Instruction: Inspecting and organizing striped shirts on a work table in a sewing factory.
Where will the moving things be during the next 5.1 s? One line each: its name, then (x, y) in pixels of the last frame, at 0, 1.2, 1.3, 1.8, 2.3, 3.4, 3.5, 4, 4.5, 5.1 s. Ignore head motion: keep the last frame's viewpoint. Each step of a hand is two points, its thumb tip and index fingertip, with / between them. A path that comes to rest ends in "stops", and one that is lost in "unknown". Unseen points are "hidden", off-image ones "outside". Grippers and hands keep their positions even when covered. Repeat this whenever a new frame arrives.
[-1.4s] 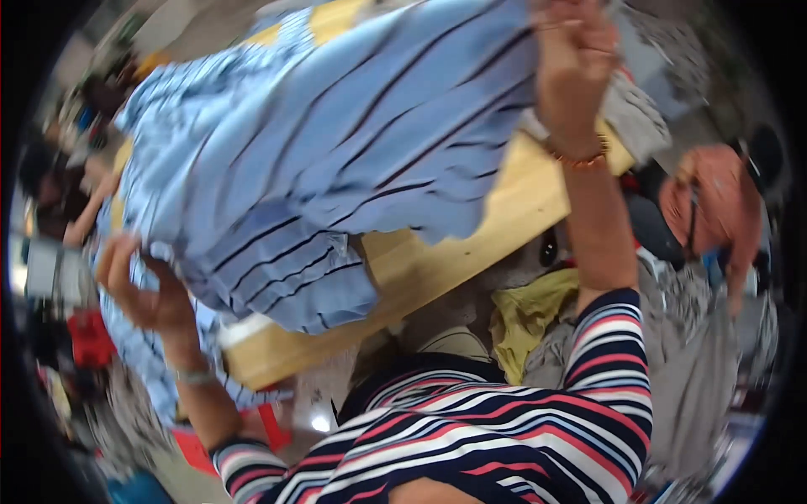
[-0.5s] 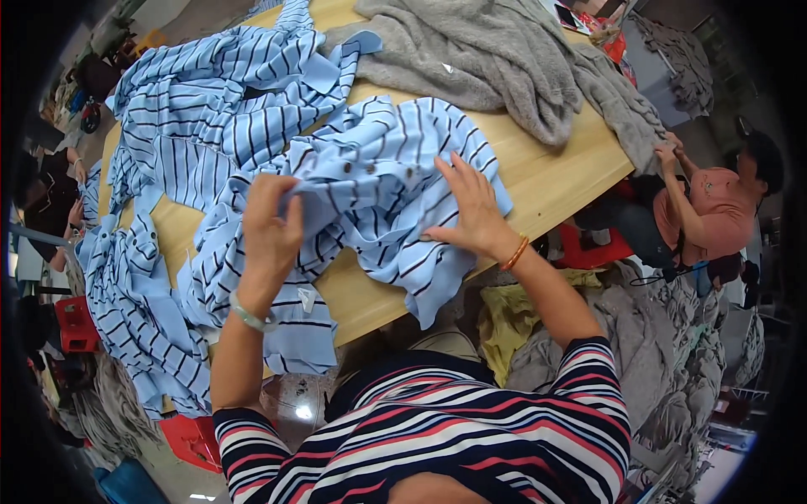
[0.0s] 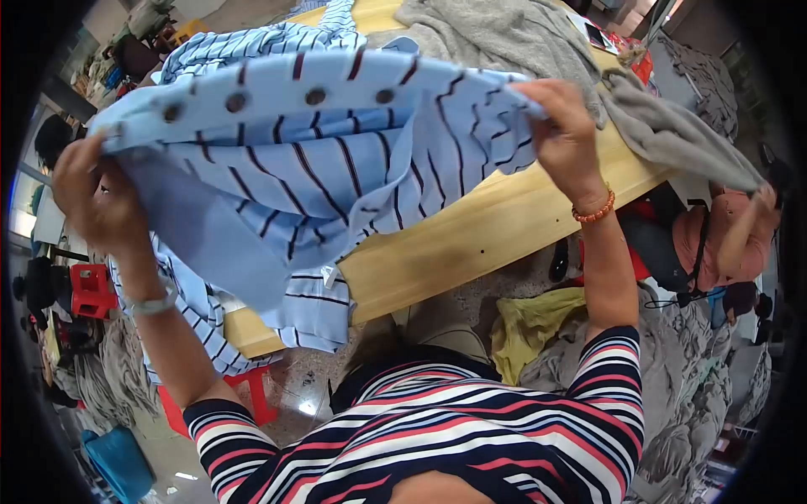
light blue striped button shirt: (322, 170) (388, 176) (383, 178) (341, 200) (358, 186) (351, 187) (352, 193) (344, 208) (339, 206) (354, 192)
left hand: (111, 150)/(114, 125) (342, 227)/(341, 216) (340, 233)/(339, 223) (362, 239)/(367, 238) (353, 232)/(361, 232) (354, 244)/(352, 254) (355, 244)/(349, 256) (356, 257)/(355, 259) (348, 279)/(348, 270) (336, 228)/(340, 228)
right hand: (532, 125)/(514, 99) (357, 219)/(361, 214) (357, 222)/(361, 216) (386, 231)/(373, 226) (377, 245)/(375, 237) (386, 243)/(378, 238) (388, 244)/(378, 240) (380, 241)/(385, 233) (359, 271)/(354, 263) (371, 272)/(366, 266)

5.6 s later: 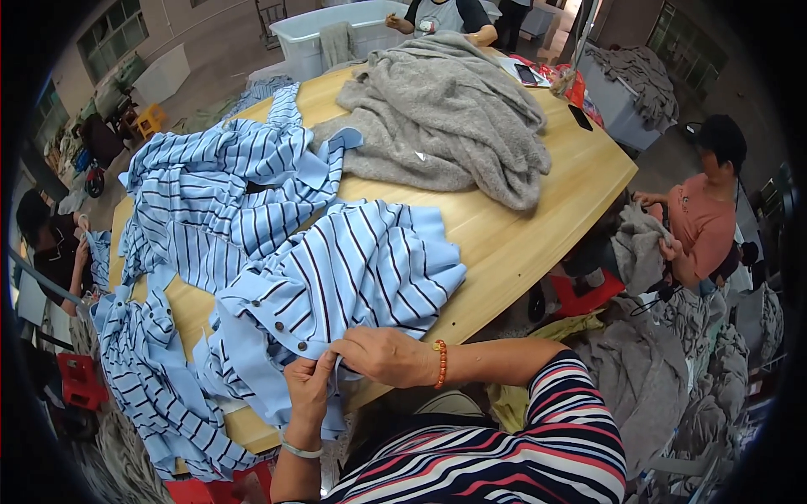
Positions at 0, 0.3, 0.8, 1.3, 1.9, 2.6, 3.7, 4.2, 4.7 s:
light blue striped button shirt: (325, 292) (321, 303) (314, 311) (315, 308) (316, 307) (307, 317) (312, 321) (326, 302) (327, 299)
left hand: (328, 351)/(337, 358) (341, 366)/(333, 365) (335, 355)/(334, 366) (334, 358)/(328, 365) (341, 356)/(342, 367) (334, 393)/(324, 381) (345, 397)/(349, 384) (335, 372)/(338, 373) (340, 381)/(339, 380)
right hand: (353, 360)/(349, 355) (353, 360)/(343, 348) (361, 346)/(346, 343) (357, 353)/(348, 349) (353, 356)/(354, 350) (342, 385)/(338, 379) (367, 387)/(361, 383) (358, 389)/(352, 382) (353, 376)/(350, 366)

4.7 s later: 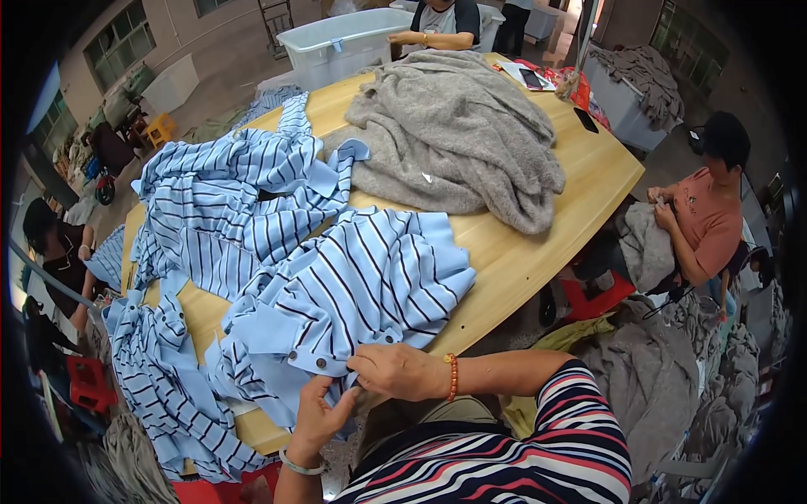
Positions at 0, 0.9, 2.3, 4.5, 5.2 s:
light blue striped button shirt: (338, 302) (330, 312) (334, 312) (333, 302) (324, 312)
left hand: (351, 383)/(349, 382) (351, 372)/(346, 382) (334, 380)/(334, 373) (340, 374)/(340, 379) (331, 393)/(330, 391)
right hand: (363, 378)/(360, 368) (368, 370)/(363, 364) (367, 400)/(364, 394) (363, 368)/(353, 363) (359, 359)/(358, 354)

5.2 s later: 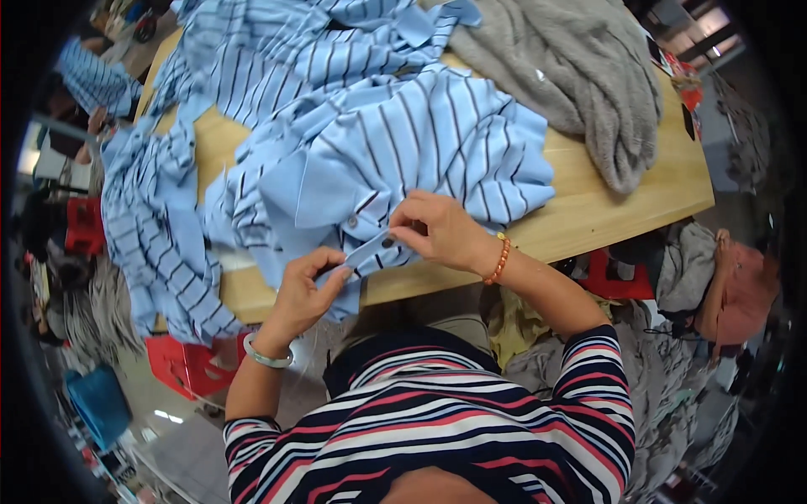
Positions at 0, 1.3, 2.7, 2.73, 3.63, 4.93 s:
light blue striped button shirt: (372, 170) (371, 177) (393, 162) stops
left hand: (346, 271)/(345, 267) (353, 295)/(349, 289) (353, 255)/(346, 231) (353, 254)/(345, 231) (354, 269)/(353, 255) (360, 268)/(365, 252)
right hand: (394, 240)/(395, 233) (373, 284)/(374, 277) (373, 267)/(372, 255) (375, 266)/(373, 254) (370, 260)/(371, 249) (381, 265)/(381, 253)

